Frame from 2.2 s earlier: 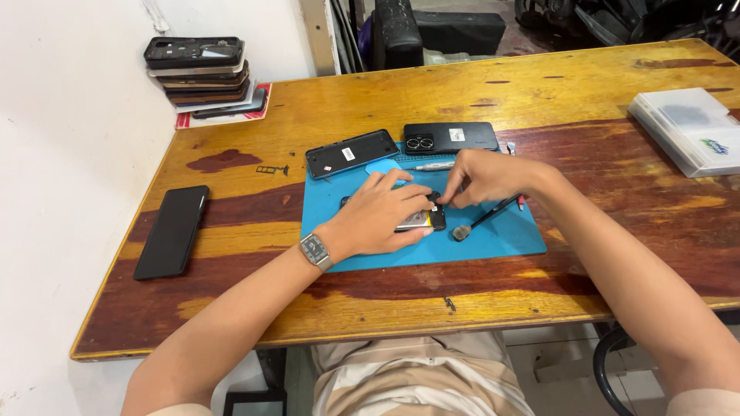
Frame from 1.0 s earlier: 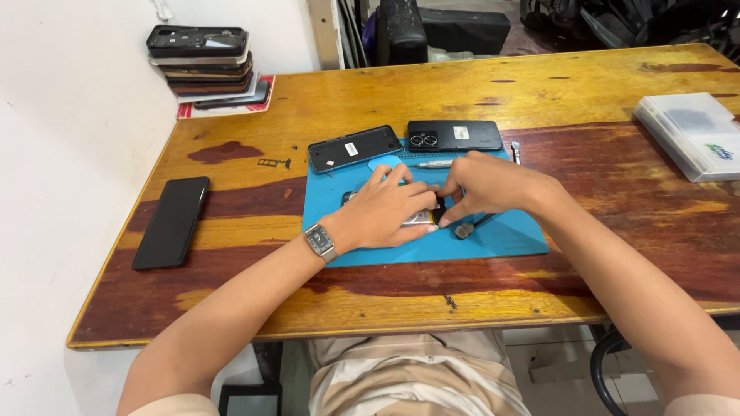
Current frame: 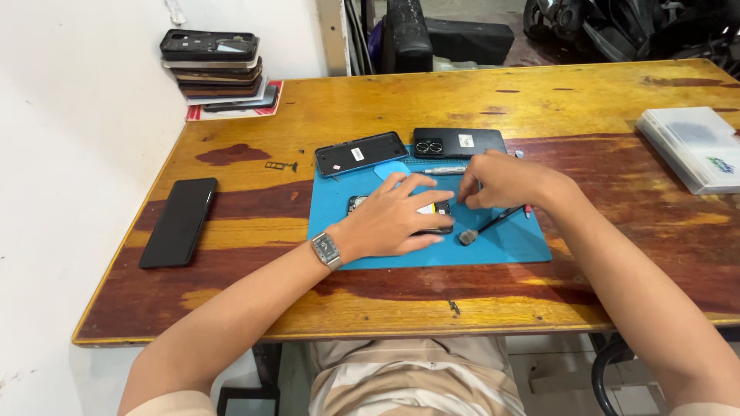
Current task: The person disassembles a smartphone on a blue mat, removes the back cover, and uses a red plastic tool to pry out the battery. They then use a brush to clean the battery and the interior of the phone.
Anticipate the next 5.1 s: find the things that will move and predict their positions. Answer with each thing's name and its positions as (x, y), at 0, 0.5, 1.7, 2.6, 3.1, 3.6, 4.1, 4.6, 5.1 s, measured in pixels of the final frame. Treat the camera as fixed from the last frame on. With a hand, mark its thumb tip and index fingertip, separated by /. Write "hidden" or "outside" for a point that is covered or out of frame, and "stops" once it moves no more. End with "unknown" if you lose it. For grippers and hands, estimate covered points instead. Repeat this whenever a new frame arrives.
opened smartphone with exposed battery: (423, 211) (399, 215) (399, 215) (399, 215) (399, 215) (401, 216) (405, 211) (417, 155) (402, 163)
phone back cover with blue rim: (361, 154) (358, 153) (368, 126) (402, 153) (431, 177) stops
black-handled cleaning brush: (493, 223) (493, 223) (493, 223) (493, 223) (493, 223) (488, 222) (455, 157) (477, 141) (460, 139)
left hand: (437, 244)/(446, 224) (338, 175)/(321, 131) (349, 163)/(329, 114) (371, 162)/(356, 153) (362, 240)/(359, 193) (362, 245)/(358, 198) (367, 237)/(370, 183) (376, 131)/(342, 99) (414, 178)/(419, 168)
right hand: (472, 205)/(461, 200) (465, 203)/(459, 199) (460, 191)/(456, 186) (446, 152)/(453, 146) (470, 156)/(488, 168) (496, 231)/(502, 223) (441, 181)/(441, 173) (451, 146)/(451, 161) (466, 119)/(451, 161)

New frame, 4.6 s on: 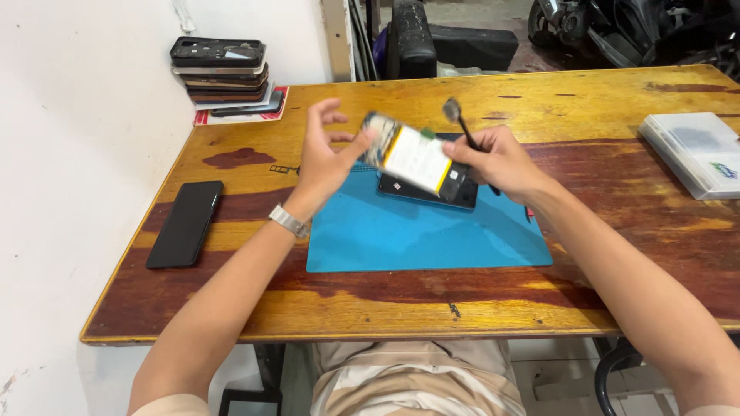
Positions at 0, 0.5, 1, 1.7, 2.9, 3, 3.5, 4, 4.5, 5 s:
opened smartphone with exposed battery: (414, 157) (400, 165) (408, 194) (409, 203) (414, 205) (415, 208) (417, 207) (414, 207) (412, 204) (406, 207)
black-handled cleaning brush: (472, 142) (456, 141) (455, 147) (446, 157) (429, 184) (449, 164) (453, 170) (464, 157) (447, 174) (465, 159)
left hand: (373, 133)/(340, 103) (411, 180)/(417, 170) (418, 189)/(432, 180) (423, 195)/(432, 190) (428, 200)/(435, 194) (427, 200)/(434, 195) (427, 200)/(433, 194) (427, 199)/(434, 196) (424, 197)/(431, 196) (409, 175)/(425, 185)
right hand: (448, 147)/(448, 162) (462, 121)/(448, 162) (444, 143)/(455, 155) (431, 159)/(461, 167) (422, 188)/(441, 188) (429, 168)/(458, 176) (445, 176)/(471, 182) (454, 161)/(487, 171) (440, 178)/(475, 181) (448, 169)/(485, 166)

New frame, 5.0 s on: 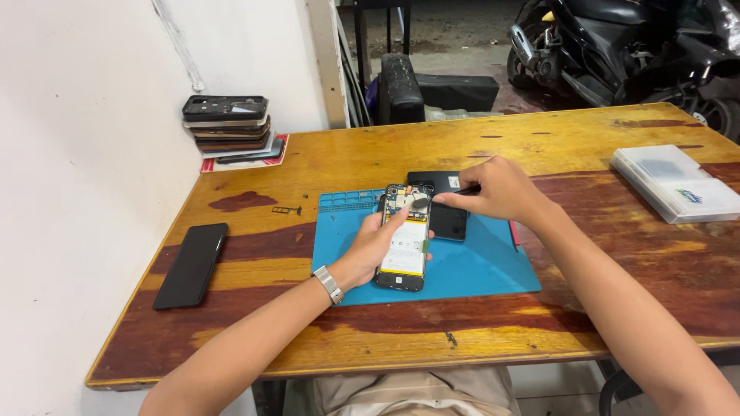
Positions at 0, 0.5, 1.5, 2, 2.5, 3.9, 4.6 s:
left hand: (406, 209)/(421, 217) (402, 211)/(415, 206) (415, 209)/(417, 213) (421, 219)/(421, 216) (396, 200)/(419, 208) (384, 195)/(421, 213) (387, 197)/(416, 211)
right hand: (442, 203)/(476, 199) (438, 213)/(476, 210) (457, 192)/(489, 199) (451, 202)/(484, 201) (444, 198)/(475, 187) (431, 187)/(473, 189) (424, 201)/(454, 200)

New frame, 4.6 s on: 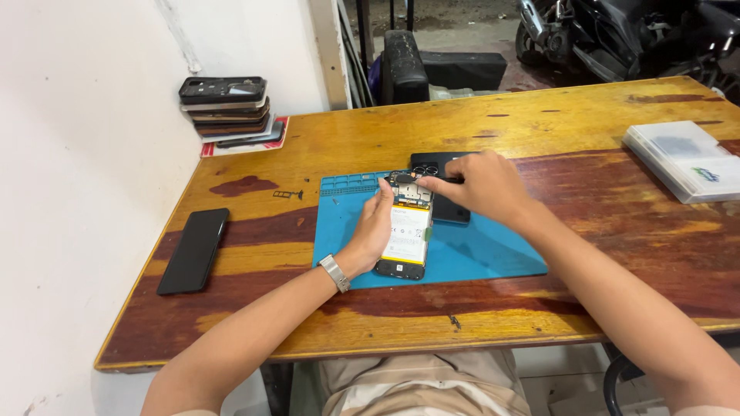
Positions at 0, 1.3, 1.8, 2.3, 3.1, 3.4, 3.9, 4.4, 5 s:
black-handled cleaning brush: (442, 179) (451, 199) (448, 192) (444, 193) (445, 194) (443, 196) (442, 193) (439, 189) (444, 181)
left hand: (384, 182)/(414, 196) (405, 192)/(416, 196) (418, 207)/(418, 187) (418, 209)/(413, 189) (418, 209)/(413, 190) (419, 207)/(414, 191) (418, 205)/(414, 191) stops
right hand: (422, 185)/(453, 184) (450, 205)/(485, 204) (432, 209)/(424, 201) (429, 206)/(428, 210) (434, 208)/(427, 209) (431, 210)/(425, 210) (430, 208)/(428, 211) (428, 205)/(431, 212) (426, 202)/(435, 210)

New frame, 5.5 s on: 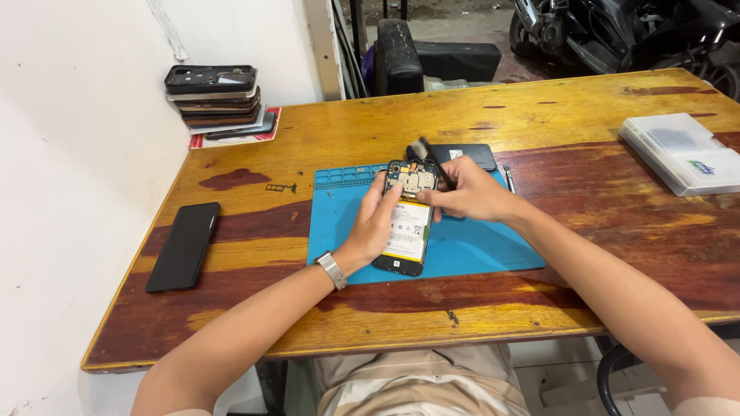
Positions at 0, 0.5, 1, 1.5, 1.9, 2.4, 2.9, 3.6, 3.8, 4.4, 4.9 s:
opened smartphone with exposed battery: (407, 218) (408, 219) (405, 217) (398, 213) (400, 214) (399, 214) (400, 210) (392, 213) (378, 203) stops
black-handled cleaning brush: (442, 171) (437, 172) (442, 157) (440, 164) (442, 171) (437, 176) (433, 175) (432, 186) (431, 193) (423, 196) (443, 201)
left hand: (398, 188)/(409, 181) (396, 187)/(410, 180) (403, 191)/(406, 178) (395, 186)/(397, 177) (395, 186)/(396, 175) (393, 182)/(400, 179) (387, 176)/(397, 168) (354, 163)/(410, 181) (327, 161)/(385, 162) (334, 159)/(386, 161) (342, 157)/(388, 161)
right hand: (420, 196)/(425, 203) (415, 197)/(420, 203) (440, 148)/(462, 185) (437, 167)/(475, 181) (437, 178)/(478, 192) (432, 179)/(460, 193) (424, 175)/(457, 192) (421, 188)/(457, 197) (425, 193)/(451, 197) (420, 201)/(448, 208) (444, 205)/(468, 205)

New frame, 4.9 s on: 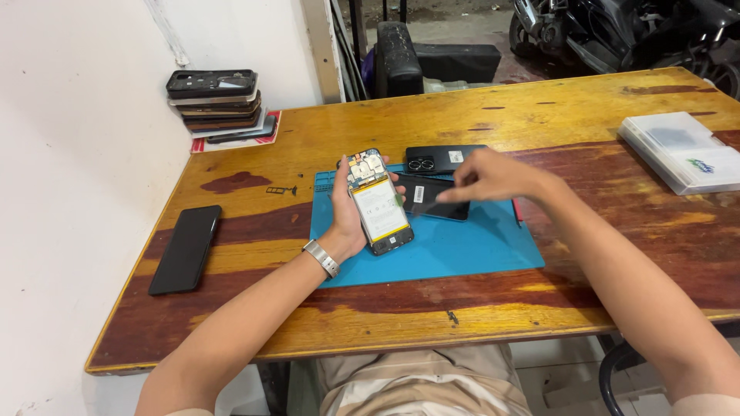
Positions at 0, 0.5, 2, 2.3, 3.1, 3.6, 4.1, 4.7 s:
black-handled cleaning brush: (444, 200) (509, 188) stops
red-handled metal pry tool: (517, 208) (517, 208) (421, 153) (435, 162) (423, 169) (415, 175) (418, 169) (416, 175)
left hand: (343, 156)/(389, 160) (350, 157)/(397, 159) (406, 195)/(398, 165) (407, 192)/(404, 179) stops
right hand: (445, 203)/(469, 204) (485, 161)/(502, 159) (434, 162)/(428, 140) (418, 190)/(412, 196) (414, 193)/(410, 200) (409, 202)/(404, 206) (410, 195)/(408, 201) (409, 202)/(404, 206)

